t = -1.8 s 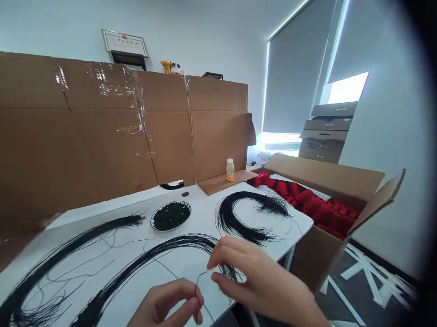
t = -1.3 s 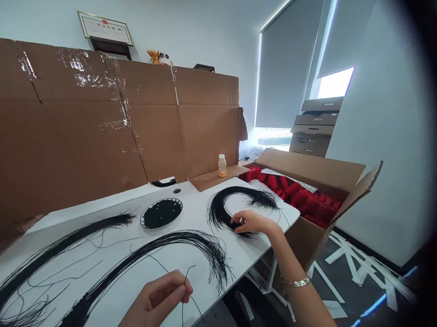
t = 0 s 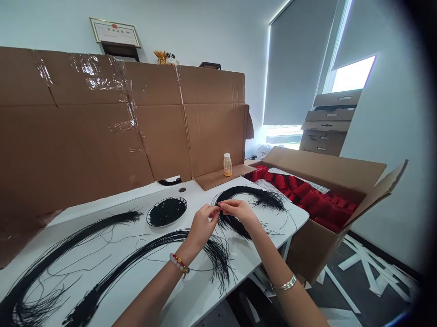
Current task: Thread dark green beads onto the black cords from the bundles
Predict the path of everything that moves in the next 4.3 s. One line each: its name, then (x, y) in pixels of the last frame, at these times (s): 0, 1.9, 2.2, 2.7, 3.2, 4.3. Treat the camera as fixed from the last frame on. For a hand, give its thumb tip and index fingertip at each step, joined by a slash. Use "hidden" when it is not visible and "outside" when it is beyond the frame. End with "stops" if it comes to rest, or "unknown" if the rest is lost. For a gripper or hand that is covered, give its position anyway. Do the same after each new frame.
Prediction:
thin black cord: (217, 214) (217, 258) (171, 271) (175, 285) (175, 288) (167, 301)
left hand: (222, 211)/(222, 212) (222, 251)/(228, 230) (172, 255)/(184, 256) (177, 267)/(183, 275) (163, 274)/(170, 265) (156, 279)/(160, 293)
right hand: (218, 203)/(217, 201) (213, 245)/(215, 240) (168, 263)/(174, 265) (167, 264)/(167, 254) (164, 276)/(171, 275) (161, 289)/(166, 281)

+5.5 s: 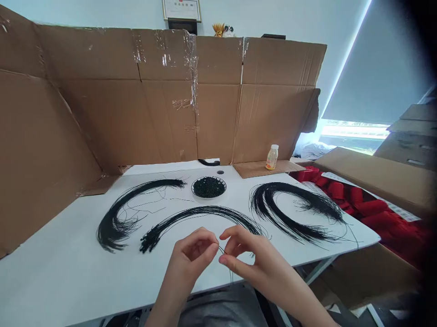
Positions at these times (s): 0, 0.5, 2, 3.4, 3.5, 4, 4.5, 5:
thin black cord: (226, 255) (225, 241) hidden hidden (271, 209) (274, 215) (272, 212) (229, 230)
left hand: (218, 243)/(218, 252) (218, 237)/(216, 245) (212, 187)/(209, 183) (200, 240)/(204, 248) (201, 238)/(205, 250) (202, 241)/(209, 248) (200, 241)/(209, 243) (212, 227)/(212, 230)
right hand: (218, 256)/(219, 247) (227, 241)/(228, 251) unknown

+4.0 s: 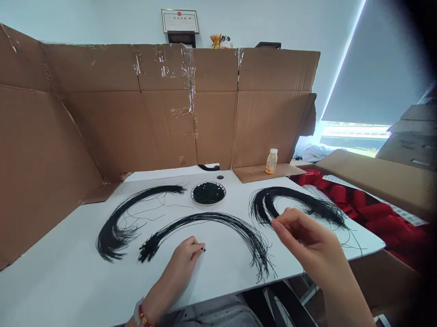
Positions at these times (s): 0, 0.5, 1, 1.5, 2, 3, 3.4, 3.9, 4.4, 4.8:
thin black cord: (270, 224) (269, 221) (225, 240) (233, 242) (233, 245) (236, 248) stops
dark green bead: hidden hidden (209, 242) (220, 237) (221, 242) (228, 248) (229, 246) stops
dark green bead: hidden hidden hidden hidden (217, 242) (225, 248) (226, 247) stops
left hand: (201, 249)/(208, 256) (200, 249)/(209, 251) (210, 237)/(210, 239) (222, 237)/(217, 230) (224, 241)/(215, 235) (229, 248)/(223, 245) (230, 248)/(225, 244) (232, 248)/(227, 243) stops
right hand: (273, 222)/(277, 236) (271, 220)/(275, 233) (230, 235)/(231, 246) (238, 246)/(237, 253) (237, 247)/(238, 255) (239, 254)/(242, 262) (241, 254)/(243, 263) stops

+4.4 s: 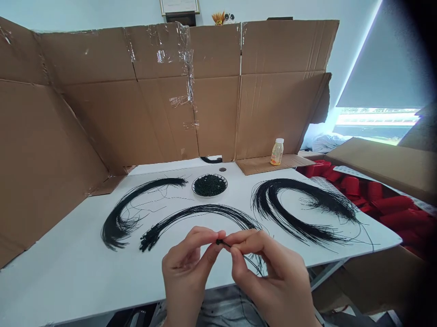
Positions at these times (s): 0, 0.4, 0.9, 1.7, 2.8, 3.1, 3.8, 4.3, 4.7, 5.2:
left hand: (223, 243)/(220, 239) (223, 246)/(217, 240) (223, 247)/(221, 242) (222, 245)/(229, 241) (220, 239)/(220, 237) (219, 241)/(220, 237) (221, 239)/(222, 240) (221, 239)/(221, 237) (219, 238)/(222, 236) (216, 238)/(215, 234)
right hand: (234, 250)/(235, 261) (234, 251)/(236, 262) (234, 251)/(236, 261) (227, 242)/(226, 253) (230, 243)/(231, 254) (231, 243)/(232, 253) (232, 246)/(234, 257) (231, 248)/(232, 258) (231, 248)/(234, 261) (229, 239)/(223, 245)

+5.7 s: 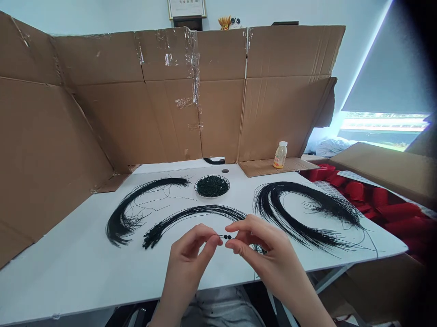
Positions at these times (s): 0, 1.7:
thin black cord: (231, 238) (269, 216)
dark green bead: (229, 237) (264, 194)
dark green bead: (225, 237) (262, 194)
right hand: (227, 238)/(225, 234) (261, 193)/(268, 195)

